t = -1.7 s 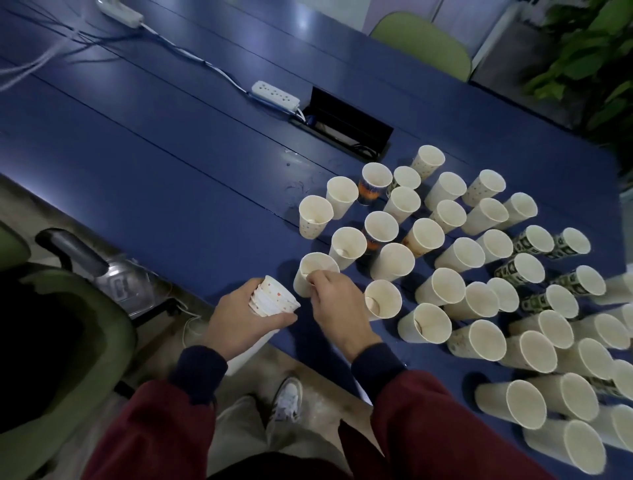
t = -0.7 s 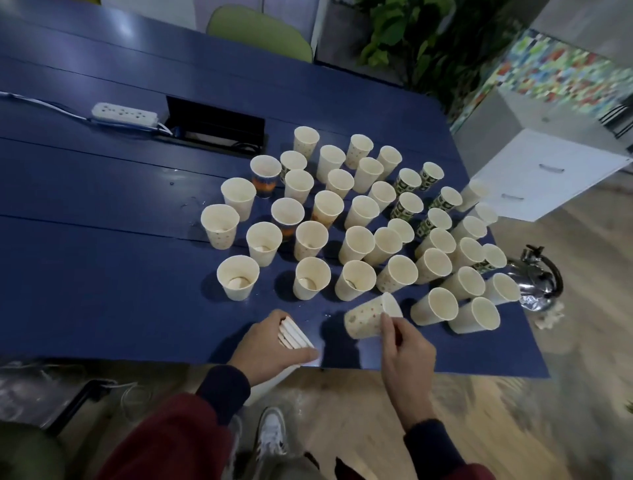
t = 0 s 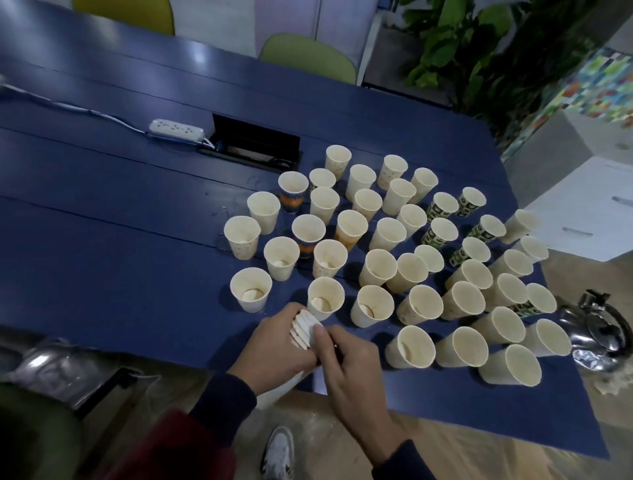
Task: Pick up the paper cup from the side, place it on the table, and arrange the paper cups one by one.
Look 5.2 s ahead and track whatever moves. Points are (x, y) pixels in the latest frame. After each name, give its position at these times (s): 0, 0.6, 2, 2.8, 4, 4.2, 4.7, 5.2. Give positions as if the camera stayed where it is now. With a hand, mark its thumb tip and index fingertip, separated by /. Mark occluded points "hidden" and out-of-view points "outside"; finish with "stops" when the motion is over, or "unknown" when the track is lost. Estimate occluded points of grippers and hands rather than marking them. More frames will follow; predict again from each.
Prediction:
stack of white dotted paper cups: (300, 336) (159, 210) (181, 151) (183, 164) (134, 218) (124, 222) (112, 228) (105, 231)
white dotted paper cup: hidden hidden hidden hidden hidden hidden (153, 218) (191, 200)
left hand: (324, 348)/(315, 328) (211, 217)/(199, 208) (215, 160)/(215, 157) (215, 170)/(206, 166) (174, 229)/(173, 224) (166, 234)/(163, 228) (154, 240)/(152, 232) (144, 242)/(134, 221)
right hand: (316, 328)/(322, 360) (199, 190)/(208, 207) (212, 129)/(220, 152) (255, 159)/(259, 161) (172, 198)/(177, 217) (163, 202)/(170, 221) (160, 201)/(165, 217) (189, 206)/(193, 211)

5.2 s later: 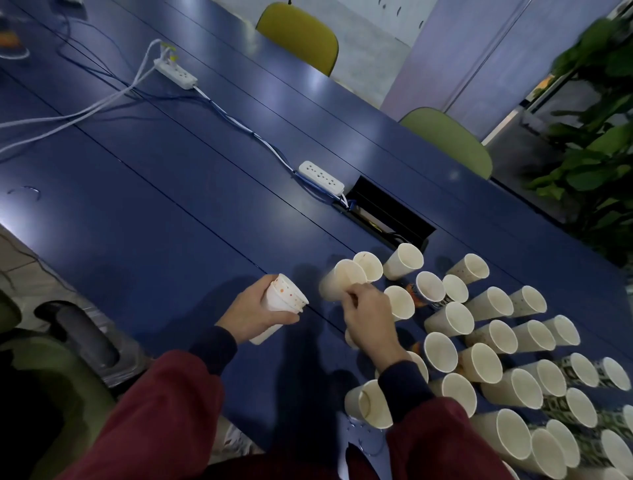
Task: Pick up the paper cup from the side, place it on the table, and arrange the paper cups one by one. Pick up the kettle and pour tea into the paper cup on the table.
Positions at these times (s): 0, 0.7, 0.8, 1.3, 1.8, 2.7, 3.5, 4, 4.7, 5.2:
stack of white dotted paper cups: (279, 305) (308, 320) (304, 323) (314, 312) (312, 321) (354, 357) hidden hidden hidden hidden
white dotted paper cup: (342, 280) (347, 292) stops
white dotted paper cup: hidden (324, 308) (330, 310) (344, 346) (345, 354) (379, 387) hidden hidden hidden hidden
left hand: (298, 319)/(288, 285) (311, 346)/(313, 316) (310, 347)/(311, 318) (319, 339)/(315, 303) (310, 344)/(313, 301) (479, 427)/(493, 423) outside outside outside outside
right hand: (345, 292)/(343, 295) (330, 307)/(331, 326) (349, 302)/(349, 323) (331, 358)/(340, 373) (328, 364)/(339, 370) outside outside outside outside outside

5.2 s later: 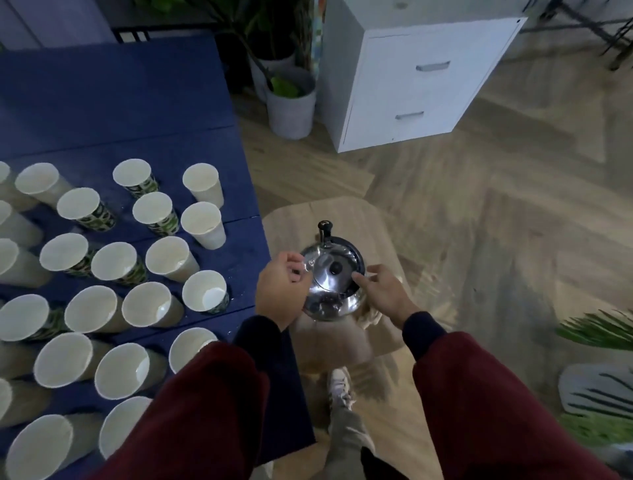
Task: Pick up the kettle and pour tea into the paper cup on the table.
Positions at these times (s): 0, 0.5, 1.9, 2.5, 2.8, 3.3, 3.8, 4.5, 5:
shiny steel kettle: (330, 277) (334, 278) (337, 272) (292, 298) (287, 309) (290, 315) (293, 319) (291, 323) (292, 301)
white paper cup: (192, 349) (192, 349) (192, 349) (192, 349) (203, 351) (203, 348) (204, 352) (209, 349) (211, 351)
left hand: (307, 272)/(303, 265) (331, 251)/(320, 231) (318, 293)/(304, 244) (252, 381)/(183, 388) (234, 348)/(168, 355) (228, 346)/(184, 332) (231, 349)/(188, 338) (235, 353)/(192, 340) (246, 340)/(184, 337)
right hand: (354, 272)/(365, 270) (347, 264)/(341, 268) (339, 211)/(370, 239) (297, 235)/(324, 261) (268, 249)/(305, 273) (246, 275)/(298, 285) (244, 285)/(301, 292) (251, 277)/(302, 295) (263, 239)/(303, 264)

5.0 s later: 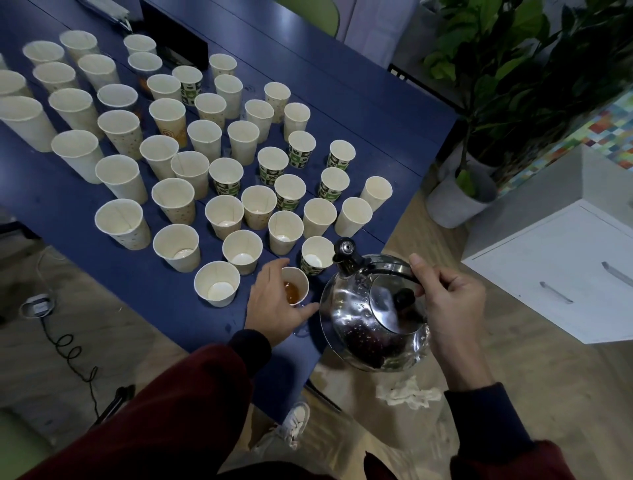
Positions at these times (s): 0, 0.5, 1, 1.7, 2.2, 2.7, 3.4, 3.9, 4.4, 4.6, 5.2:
shiny steel kettle: (376, 313) (397, 298) (392, 292) (394, 288) (391, 288) (402, 287) (284, 356) (272, 385) (269, 391) (271, 386) (284, 362)
green patterned paper cup: (316, 255) (322, 254) (328, 262) stops
white paper cup: (217, 283) (217, 283) (217, 283) (217, 283) (217, 283) (217, 283) (228, 286) (247, 312) (243, 311) (244, 309) (247, 296)
left hand: (318, 305)/(288, 263) (326, 276)/(311, 244) (334, 273)/(324, 244) (338, 278)/(325, 242) (337, 277)/(326, 239) (288, 257)/(280, 241) (241, 307)/(221, 272) (254, 331)/(245, 295) (253, 331)/(242, 296) (253, 329)/(243, 295) (245, 318)/(235, 281)
right hand: (415, 255)/(419, 296) (427, 242)/(435, 280) (407, 244)/(423, 280) (405, 241)/(425, 276) (412, 242)/(421, 278) (447, 229)/(437, 261) (327, 295)/(333, 331) (292, 319)/(312, 362) (292, 324)/(308, 364) (296, 320)/(309, 365) (353, 300)/(336, 335)

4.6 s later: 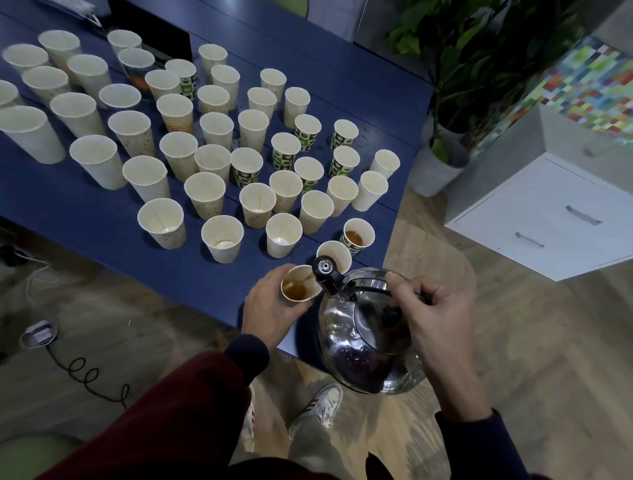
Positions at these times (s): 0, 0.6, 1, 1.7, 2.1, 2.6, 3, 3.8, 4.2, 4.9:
shiny steel kettle: (374, 330) (382, 307) (399, 275) (395, 224) (384, 219) (379, 217) (395, 224) (398, 207) (397, 202) (410, 206)
white paper cup: (283, 234) (283, 234) (284, 232) (307, 214) (303, 212) (303, 217) (297, 231) hidden hidden hidden
white paper cup: (315, 211) (315, 211) (315, 211) (315, 211) (315, 211) (315, 211) (315, 211) (322, 208) (328, 213) (338, 193)
left hand: (317, 298)/(300, 270) (304, 291)/(287, 260) (296, 246)/(270, 220) (319, 225)/(303, 194) (310, 221)/(296, 193) (313, 224)/(298, 198) (309, 239)/(292, 214) (329, 222)/(318, 184) (327, 221)/(323, 194) (354, 204)/(339, 173)
right hand: (386, 270)/(400, 307) (434, 244)/(425, 275) (454, 203)/(444, 238) (404, 157)/(423, 194) (385, 153)/(408, 190) (403, 155)/(412, 192) (425, 160)/(431, 196) (419, 147)/(422, 188) (416, 150)/(426, 187) (415, 151)/(428, 181)

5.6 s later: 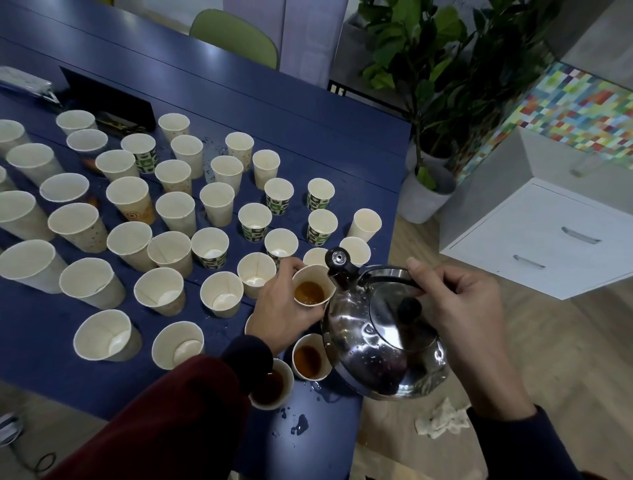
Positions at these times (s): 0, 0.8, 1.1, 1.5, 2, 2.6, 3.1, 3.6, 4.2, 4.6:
shiny steel kettle: (385, 333) (403, 312) (398, 296) (399, 282) (395, 283) (400, 277) (417, 283) (430, 269) (431, 267) (427, 264)
white paper cup: (313, 287) (307, 301) (306, 305) (306, 305) (306, 305) (306, 305) (306, 305) hidden hidden hidden
white paper cup: (316, 258) (316, 258) (324, 264) (330, 258) (327, 258) (327, 265) (316, 263) (306, 262) stops
left hand: (331, 304)/(308, 270) (327, 283)/(310, 251) (324, 279)/(315, 244) (332, 274)/(324, 248) (332, 273)/(322, 250) (328, 280)/(318, 256) (348, 263)/(337, 233) (362, 265)/(345, 244) stops
right hand: (409, 256)/(419, 298) (432, 244)/(433, 278) (419, 234)/(428, 271) (406, 223)/(421, 257) (403, 226)/(417, 257) (443, 220)/(445, 256) (455, 223)/(457, 255) (434, 217)/(453, 247) (430, 218)/(452, 244) (422, 216)/(445, 241)

